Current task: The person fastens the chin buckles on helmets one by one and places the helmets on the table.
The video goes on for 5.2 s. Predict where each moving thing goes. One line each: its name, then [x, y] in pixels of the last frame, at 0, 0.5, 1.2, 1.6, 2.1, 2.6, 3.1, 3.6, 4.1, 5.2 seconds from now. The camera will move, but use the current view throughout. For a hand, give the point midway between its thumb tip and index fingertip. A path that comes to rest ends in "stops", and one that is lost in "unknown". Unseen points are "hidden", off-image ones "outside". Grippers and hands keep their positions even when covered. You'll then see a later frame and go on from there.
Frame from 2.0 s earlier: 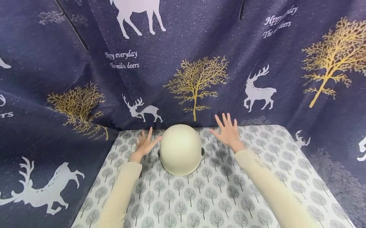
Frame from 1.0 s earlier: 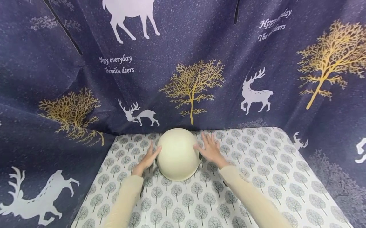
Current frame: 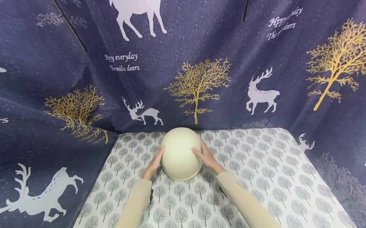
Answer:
cream helmet with chin strap: [182, 153] [181, 154] [183, 155] [183, 154] [184, 154] [187, 154] [188, 155] [190, 156] stops
left hand: [161, 146] [161, 146] [163, 144] [164, 142] [168, 141] [171, 142] [174, 142] [176, 142] [179, 142] [183, 144]

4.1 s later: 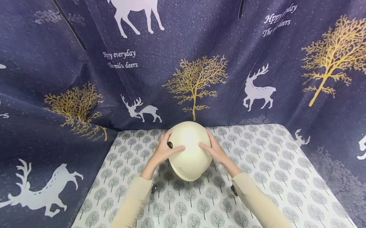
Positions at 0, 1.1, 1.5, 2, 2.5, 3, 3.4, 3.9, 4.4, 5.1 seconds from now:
cream helmet with chin strap: [189, 151] [190, 150] [192, 151] [193, 151] [196, 150] [202, 152] [204, 152] [203, 152] [203, 150] [207, 150]
left hand: [178, 138] [181, 140] [187, 139] [190, 139] [193, 138] [198, 143] [198, 145] [194, 146] [191, 145] [188, 146]
right hand: [202, 136] [203, 135] [201, 135] [202, 134] [206, 135] [210, 133] [210, 133] [204, 132] [207, 132] [219, 132]

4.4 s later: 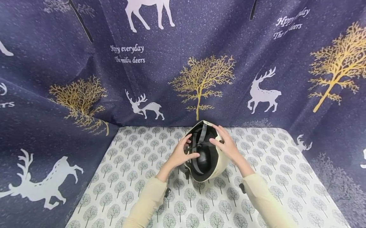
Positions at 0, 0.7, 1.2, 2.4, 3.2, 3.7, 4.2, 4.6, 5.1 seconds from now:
left hand: [194, 144] [192, 146] [193, 149] [188, 149] [185, 149] [187, 149] [187, 148] [188, 149] [186, 147]
right hand: [212, 132] [223, 133] [229, 134] [224, 137] [221, 139] [223, 137] [222, 136] [222, 134] [219, 134]

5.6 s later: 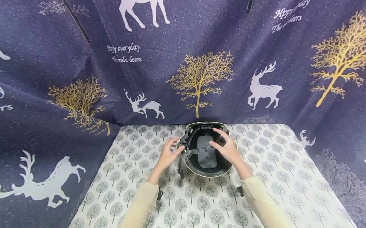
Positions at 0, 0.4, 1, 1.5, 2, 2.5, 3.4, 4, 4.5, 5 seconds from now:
left hand: [181, 143] [179, 142] [176, 141] [177, 144] [178, 146] [180, 146] [176, 140] [178, 137] [180, 135] [184, 133]
right hand: [211, 136] [202, 141] [188, 151] [180, 159] [180, 164] [183, 169] [187, 159] [192, 148] [193, 147] [198, 146]

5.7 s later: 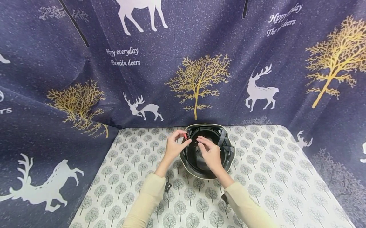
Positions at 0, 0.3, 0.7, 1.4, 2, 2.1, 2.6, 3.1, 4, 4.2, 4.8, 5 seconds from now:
left hand: [188, 138] [190, 139] [193, 141] [193, 142] [193, 141] [193, 141] [193, 141] [194, 141] [195, 142] [197, 143] [197, 146] [196, 146]
right hand: [198, 141] [201, 137] [202, 134] [201, 134] [200, 136] [200, 136] [199, 137] [197, 137] [198, 141] [200, 141] [200, 145] [201, 145]

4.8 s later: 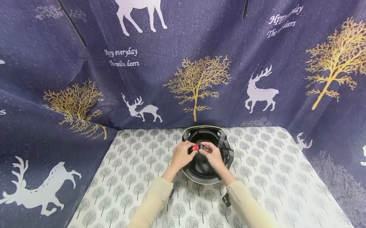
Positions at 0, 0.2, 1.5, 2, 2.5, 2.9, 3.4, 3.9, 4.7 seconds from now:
cream helmet with chin strap: [206, 155] [206, 155] [206, 153] [206, 153] [206, 153] [206, 153] [206, 153] [206, 154] [196, 154]
left hand: [196, 148] [195, 148] [186, 145] [183, 145] [182, 147] [183, 148] [185, 151] [185, 152] [176, 150]
right hand: [200, 147] [200, 147] [211, 140] [221, 139] [228, 142] [229, 147] [228, 148] [229, 149] [219, 153]

